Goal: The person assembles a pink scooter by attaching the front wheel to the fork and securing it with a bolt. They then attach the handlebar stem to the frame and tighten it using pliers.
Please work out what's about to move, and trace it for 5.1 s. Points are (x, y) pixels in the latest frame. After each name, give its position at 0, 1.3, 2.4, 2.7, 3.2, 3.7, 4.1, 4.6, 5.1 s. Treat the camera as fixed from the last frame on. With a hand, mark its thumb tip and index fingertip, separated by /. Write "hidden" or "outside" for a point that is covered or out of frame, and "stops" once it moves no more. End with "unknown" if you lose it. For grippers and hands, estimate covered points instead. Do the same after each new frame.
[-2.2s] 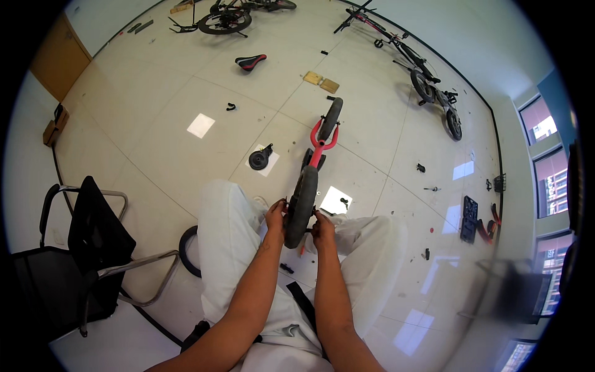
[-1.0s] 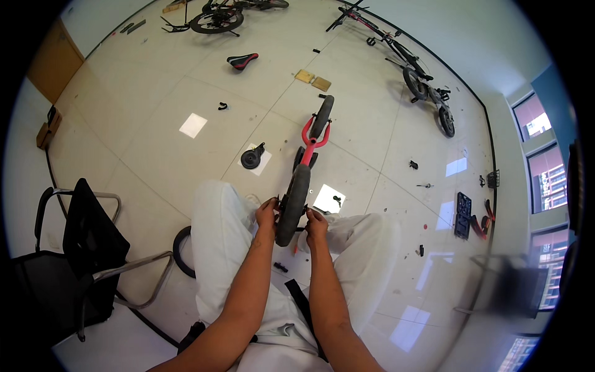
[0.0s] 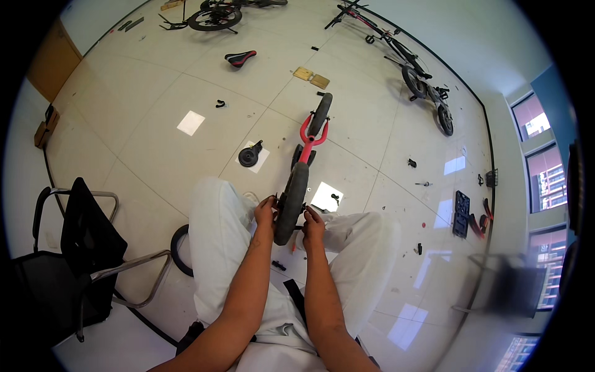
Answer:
pink scooter frame: (306, 153) (305, 152) (346, 190) (353, 188) (350, 185) (320, 167) (330, 179) (327, 169) (326, 168)
black scooter wheel: (292, 204) (291, 202) (315, 215) (321, 214) (313, 208) (278, 194) (302, 218) (303, 212) (305, 210)
left hand: (272, 198)/(274, 196) (267, 199)/(269, 194) (279, 199)/(280, 188) (297, 195)/(296, 177) (289, 190)/(285, 173) (252, 181)/(250, 179) (290, 207)/(293, 205) (287, 203)/(287, 202) (290, 203)/(289, 200)
right hand: (306, 212)/(306, 207) (310, 213)/(308, 209) (291, 194)/(284, 186) (318, 195)/(317, 190) (328, 195)/(326, 191) (307, 194)/(311, 192) (320, 225)/(316, 222) (321, 220)/(319, 222) (321, 218)/(318, 218)

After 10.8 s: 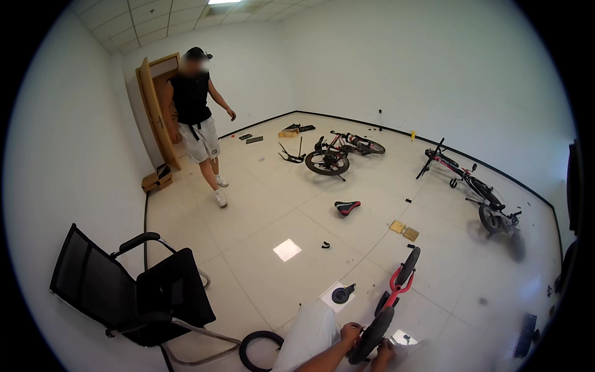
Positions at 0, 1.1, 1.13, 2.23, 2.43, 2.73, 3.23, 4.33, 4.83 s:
black scooter wheel: (371, 335) (371, 334) (372, 334) (367, 332) (368, 333) (368, 334) (371, 337) (383, 339) (383, 337)

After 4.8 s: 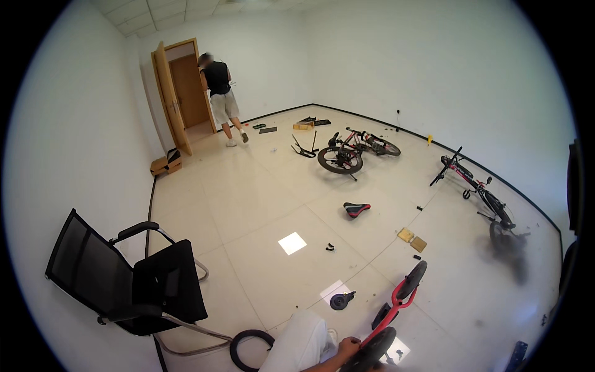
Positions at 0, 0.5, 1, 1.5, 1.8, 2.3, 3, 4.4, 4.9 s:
black scooter wheel: (373, 352) (367, 354) (361, 348) (367, 351) (362, 355) (364, 360) (358, 362) (369, 354) (365, 353)
small metal axle nut: hidden hidden hidden hidden hidden hidden (366, 307) (354, 339) (351, 344)
left hand: (360, 342)/(358, 342) (364, 330)/(362, 330) (358, 330)/(357, 329) (363, 335)/(362, 334) (361, 337)/(362, 336) (354, 320)/(352, 317) (365, 307)/(367, 307) (353, 339)/(355, 337) (350, 344)/(353, 341)
right hand: (372, 361)/(375, 362) (369, 361)/(371, 363) (365, 359)/(366, 361) (369, 361)/(371, 362) (369, 365)/(372, 365) (365, 367)/(370, 368) (361, 368)/(371, 369) (376, 362)/(375, 362) (377, 358)/(376, 357)

